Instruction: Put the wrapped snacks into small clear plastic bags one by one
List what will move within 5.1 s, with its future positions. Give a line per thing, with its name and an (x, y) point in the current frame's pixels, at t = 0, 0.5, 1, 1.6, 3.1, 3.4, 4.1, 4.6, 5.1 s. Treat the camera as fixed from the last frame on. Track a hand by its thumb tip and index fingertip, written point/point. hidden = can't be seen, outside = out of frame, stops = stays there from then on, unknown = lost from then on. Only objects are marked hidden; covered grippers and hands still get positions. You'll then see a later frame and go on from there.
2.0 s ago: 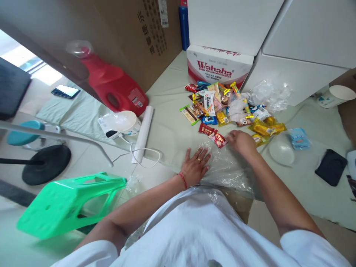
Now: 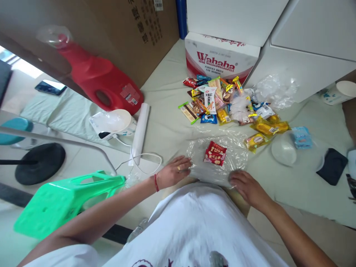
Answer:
red snack packets: (215, 154) (215, 154) (215, 154) (208, 150) (305, 148) (287, 152) (287, 152) hidden hidden
clear plastic wrap sheet: (217, 158) (219, 147) (215, 146) (213, 152) (305, 147) (287, 152) (287, 152) hidden hidden
light blue wrapped snack bundle: (301, 137) (301, 137) (301, 137) (301, 137) (301, 137) (303, 136) (331, 135) (293, 151) (300, 156)
clear plastic wrap sheet: (239, 108) (239, 108) (239, 108) (239, 108) (239, 108) (239, 108) (239, 108) (239, 108) (255, 118)
left hand: (187, 174)/(191, 175) (194, 139)/(193, 135) (199, 145)/(196, 146) (205, 150)/(203, 149) (217, 169)/(223, 164) (200, 162)/(205, 159) (190, 165)/(196, 166) (190, 165)/(197, 166) (187, 166)/(191, 167)
right hand: (234, 186)/(228, 184) (243, 145)/(241, 143) (217, 137)/(214, 138) (214, 163)/(205, 159) (312, 151)/(315, 145) (306, 139)/(310, 142) (330, 123)/(335, 129) (286, 138)/(286, 138) (262, 121)/(262, 120)

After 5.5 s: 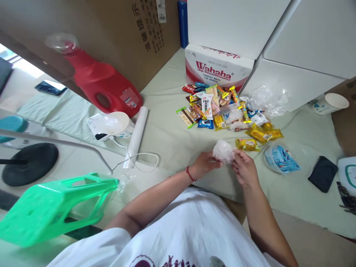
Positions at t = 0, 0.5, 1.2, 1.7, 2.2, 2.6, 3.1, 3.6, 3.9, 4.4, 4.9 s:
clear plastic wrap sheet: (224, 152) (225, 158) (230, 163) (221, 167) (214, 171) (208, 161) (208, 155) (220, 153) (219, 159) (213, 159) (208, 158)
left hand: (224, 163)/(222, 159) (220, 157)/(217, 157) (206, 154)/(199, 157) (193, 154)/(190, 159) (192, 156)/(187, 158) (174, 151)/(180, 145) (170, 146)/(168, 148) (218, 160)/(221, 157) (196, 156)/(198, 155) (196, 165)/(197, 155) (173, 148)/(172, 146)
right hand: (232, 152)/(233, 153) (233, 156)/(234, 159) (262, 164)/(261, 164) (261, 151)/(255, 152) (218, 153)/(217, 154) (204, 137)/(203, 139) (224, 138)/(225, 140) (231, 138)/(233, 140) (235, 137)/(238, 140) (203, 160)/(200, 153) (194, 163)/(191, 151)

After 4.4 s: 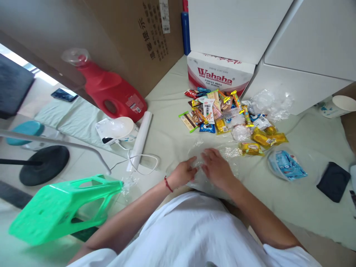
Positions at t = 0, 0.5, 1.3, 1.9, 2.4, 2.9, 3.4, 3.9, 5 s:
clear plastic wrap sheet: (214, 163) (210, 162) (209, 169) stops
pink snack packet: hidden hidden hidden (229, 107) (205, 170) stops
green-edged beige snack packet: hidden hidden (214, 102) (214, 102) (214, 102) (214, 102) (214, 102) (214, 102) (252, 103)
crumpled clear plastic piece: (236, 120) (236, 120) (236, 120) (236, 120) (236, 120) (235, 124) (260, 103) (265, 101) hidden
left hand: (198, 169)/(198, 159) (175, 152)/(174, 150) (196, 150)/(195, 140) (200, 156)/(195, 141) (194, 152)/(196, 141) stops
right hand: (205, 164)/(201, 158) (196, 167)/(193, 155) (203, 168)/(193, 163) (231, 119)/(230, 121) (219, 163)/(214, 157) (240, 125)/(233, 123) (261, 98)/(269, 89) (228, 94)/(230, 92) (252, 104)/(255, 103)

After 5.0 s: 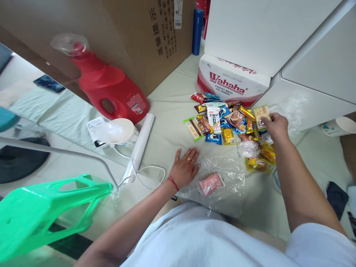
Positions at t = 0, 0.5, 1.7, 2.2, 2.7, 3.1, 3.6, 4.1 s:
pink snack packet: (211, 183) (211, 183) (211, 183) (209, 183) (231, 179) (211, 176) (215, 177) (215, 177)
dark brown snack bar: (201, 125) (202, 125) (210, 177) (209, 183) (233, 179) (213, 176) (215, 177) (215, 177)
green-edged beige snack packet: (261, 116) (244, 134) stops
left hand: (198, 165)/(200, 152) (198, 165)/(201, 152) (199, 165)/(201, 152) (199, 165)/(201, 152) (201, 166)/(201, 152) (199, 162)/(201, 150) (188, 182)/(196, 176) (188, 201)/(192, 202)
right hand: (262, 118)/(264, 116) (204, 130)/(207, 124) (216, 187)/(209, 169) (214, 187)/(205, 175) (232, 186)/(229, 174) (215, 184)/(212, 170) (217, 185)/(216, 168) (238, 212)/(234, 212)

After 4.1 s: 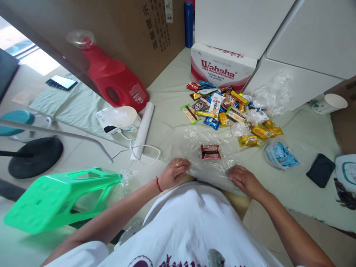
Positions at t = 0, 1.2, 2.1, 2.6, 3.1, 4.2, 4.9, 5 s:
clear plastic wrap sheet: (209, 156) (212, 145) (209, 151) (214, 151) (217, 154) hidden (298, 149) (298, 149)
clear plastic wrap sheet: (239, 129) (239, 129) (239, 129) (239, 129) (239, 129) (239, 129) (224, 139) (215, 144)
pink snack packet: (210, 152) (212, 150) (207, 152) (212, 153) (217, 155) hidden (297, 149) (297, 149)
dark brown snack bar: (210, 152) (212, 150) (207, 152) (212, 153) (217, 155) hidden hidden hidden
left hand: (187, 172)/(190, 173) (209, 156)/(211, 151) (194, 147)/(189, 146) (208, 149)/(213, 151) (212, 152)/(205, 149) (194, 154)/(198, 152) (204, 149)/(203, 146) (216, 149)/(213, 145)
right hand: (230, 179)/(228, 180) (212, 138)/(211, 139) (213, 166)/(209, 166) (214, 171)/(209, 168) (228, 157)/(227, 153) unknown

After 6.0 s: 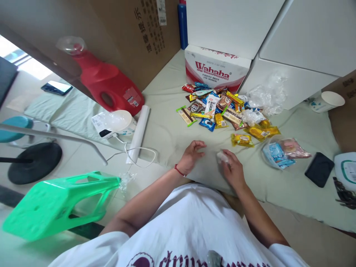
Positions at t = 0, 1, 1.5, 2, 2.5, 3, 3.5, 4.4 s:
clear plastic wrap sheet: (221, 156) (209, 157) (208, 154) (218, 162) (219, 164) (218, 156) (208, 151) (212, 153)
left hand: (207, 153)/(204, 147) (199, 143)/(196, 147) (199, 139)/(198, 141) unknown
right hand: (221, 160)/(217, 155) (230, 152)/(231, 154) (217, 161)/(214, 162) (217, 159)/(218, 159) (215, 170)/(214, 169) (240, 162)/(239, 164) (217, 163)/(211, 155) (201, 176)/(199, 178)

